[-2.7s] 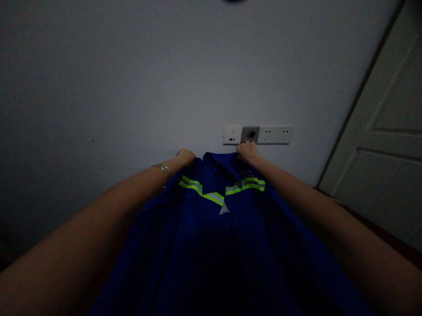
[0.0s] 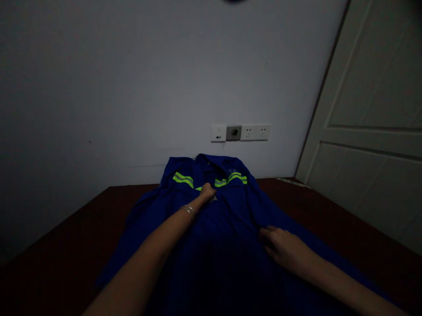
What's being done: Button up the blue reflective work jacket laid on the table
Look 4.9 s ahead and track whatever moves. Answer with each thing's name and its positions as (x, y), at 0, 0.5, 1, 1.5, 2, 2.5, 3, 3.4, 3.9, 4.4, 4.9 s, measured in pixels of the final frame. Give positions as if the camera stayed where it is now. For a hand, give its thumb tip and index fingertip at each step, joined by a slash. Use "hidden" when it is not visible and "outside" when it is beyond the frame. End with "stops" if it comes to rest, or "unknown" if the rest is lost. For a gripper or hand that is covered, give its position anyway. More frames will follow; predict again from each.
blue reflective work jacket: (214, 233) (215, 235) (210, 236) (207, 238) (203, 238) (202, 229) (205, 224) stops
left hand: (216, 193)/(214, 195) (214, 193)/(213, 195) (208, 187)/(208, 190) (197, 194)/(195, 198) (175, 201)/(176, 205) (180, 205)/(179, 204) (195, 187)/(197, 188) (197, 190)/(199, 191) (205, 192)/(207, 193) (209, 197)/(209, 194) (207, 198)/(209, 195)
right hand: (270, 245)/(262, 245) (269, 303)/(259, 299) outside outside (198, 201)/(198, 204) (205, 190)/(207, 188) (205, 191)/(210, 188) (213, 191)/(213, 187) (215, 191)/(213, 187) (221, 190)/(217, 182) (220, 191)/(213, 186)

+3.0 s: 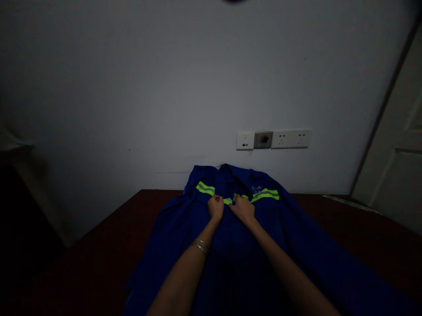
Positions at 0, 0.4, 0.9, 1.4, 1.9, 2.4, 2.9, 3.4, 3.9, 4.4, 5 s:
left hand: (220, 198)/(221, 199) (222, 201)/(224, 202) (231, 204)/(232, 206) (235, 211)/(235, 207) (233, 211)/(234, 208) (231, 206)/(233, 207) (229, 198)/(231, 199) (227, 200)/(228, 201) (229, 199)/(231, 201) (233, 208)/(235, 206) (232, 205)/(236, 205)
right hand: (231, 203)/(236, 200) (239, 204)/(240, 199) (242, 204)/(239, 200) (250, 205)/(244, 195) (249, 206)/(240, 199) (255, 207)/(247, 196) (247, 203)/(238, 193) (244, 206)/(233, 199) (244, 201)/(239, 196) stops

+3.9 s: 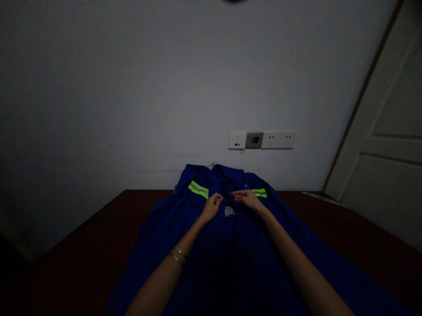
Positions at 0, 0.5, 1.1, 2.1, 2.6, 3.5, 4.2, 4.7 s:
left hand: (222, 199)/(224, 200) (226, 208)/(228, 206) (225, 205)/(228, 205) (225, 203)/(227, 203) (224, 202)/(226, 203) (224, 201)/(227, 202) (224, 201)/(227, 201) (225, 194)/(227, 193)
right hand: (237, 200)/(231, 195) (236, 201)/(232, 196) (234, 201)/(230, 197) (233, 202)/(228, 198) (232, 200)/(229, 199) (233, 202)/(229, 200) (228, 201)/(227, 201) (229, 195)/(228, 194)

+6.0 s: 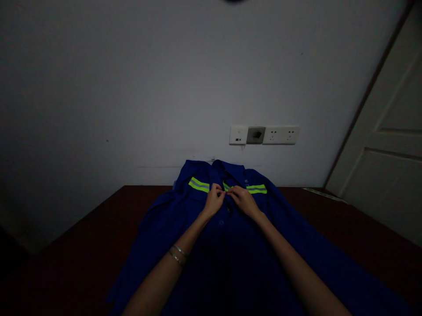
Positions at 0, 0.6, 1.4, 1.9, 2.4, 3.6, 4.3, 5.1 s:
blue reflective work jacket: (227, 236) (227, 236) (227, 237) (226, 238) (226, 237) (225, 239) (220, 231) (220, 229)
left hand: (224, 192)/(222, 190) (226, 196)/(227, 192) (224, 196)/(225, 194) (223, 195)/(225, 194) (223, 195)/(226, 194) (193, 194)/(197, 192) (203, 208)/(205, 201) (205, 205)/(205, 200)
right hand: (230, 193)/(227, 195) (231, 194)/(228, 193) (230, 195)/(228, 194) (228, 196)/(227, 192) (228, 197)/(227, 194) (248, 178)/(243, 173) (214, 175)/(208, 172) (214, 180)/(208, 178)

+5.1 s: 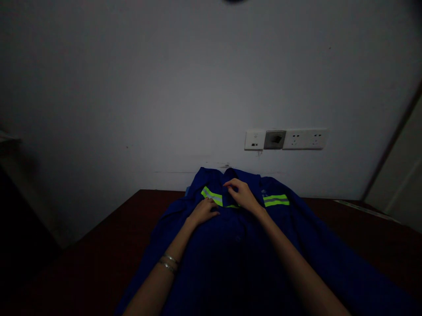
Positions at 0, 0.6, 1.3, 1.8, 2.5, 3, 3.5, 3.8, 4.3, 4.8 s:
left hand: (219, 215)/(219, 209) (219, 206)/(220, 206) (216, 195)/(217, 198) (220, 200)/(219, 202) (214, 216)/(216, 213) (213, 215)/(216, 215) (213, 209)/(216, 210) stops
right hand: (230, 188)/(223, 187) (229, 189)/(223, 189) (219, 201)/(216, 200) (224, 197)/(222, 198) (222, 201)/(221, 199) (219, 203)/(218, 202) unknown

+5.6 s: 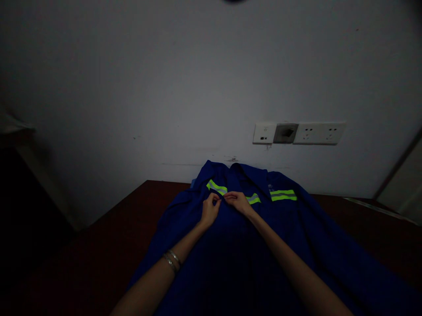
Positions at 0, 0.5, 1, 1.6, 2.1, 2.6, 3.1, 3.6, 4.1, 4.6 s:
left hand: (220, 200)/(221, 200) (220, 200)/(219, 201) (220, 200)/(218, 202) (221, 201)/(216, 198) (218, 202)/(214, 199) (219, 200)/(214, 197) (219, 196)/(212, 195) (218, 197)/(213, 194) (215, 195)/(212, 191) (220, 202)/(222, 200)

